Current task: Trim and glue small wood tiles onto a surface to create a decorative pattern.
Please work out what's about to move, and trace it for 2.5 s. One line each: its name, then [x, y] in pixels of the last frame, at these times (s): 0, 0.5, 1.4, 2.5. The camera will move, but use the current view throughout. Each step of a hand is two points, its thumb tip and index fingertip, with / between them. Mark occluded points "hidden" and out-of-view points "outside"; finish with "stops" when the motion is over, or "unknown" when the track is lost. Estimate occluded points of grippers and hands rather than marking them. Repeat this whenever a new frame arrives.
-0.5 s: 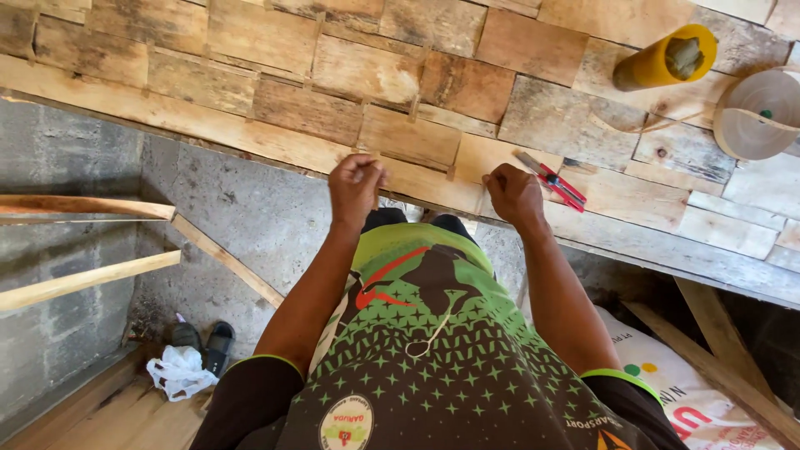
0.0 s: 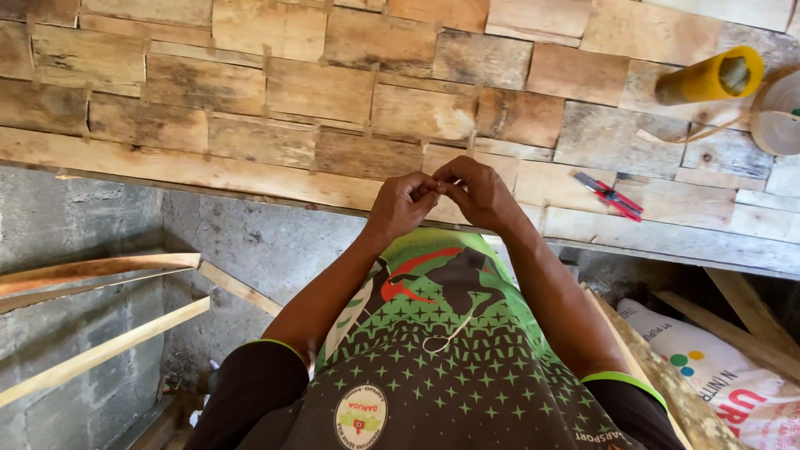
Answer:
small strip of brown tape: [439, 185] [408, 179] [425, 140] [436, 86]
left hand: [438, 192]/[437, 190] [406, 184]/[407, 178] [429, 151]/[420, 133] [432, 90]/[438, 96]
right hand: [442, 187]/[436, 178] [411, 178]/[414, 174] [429, 147]/[433, 140] [440, 70]/[438, 67]

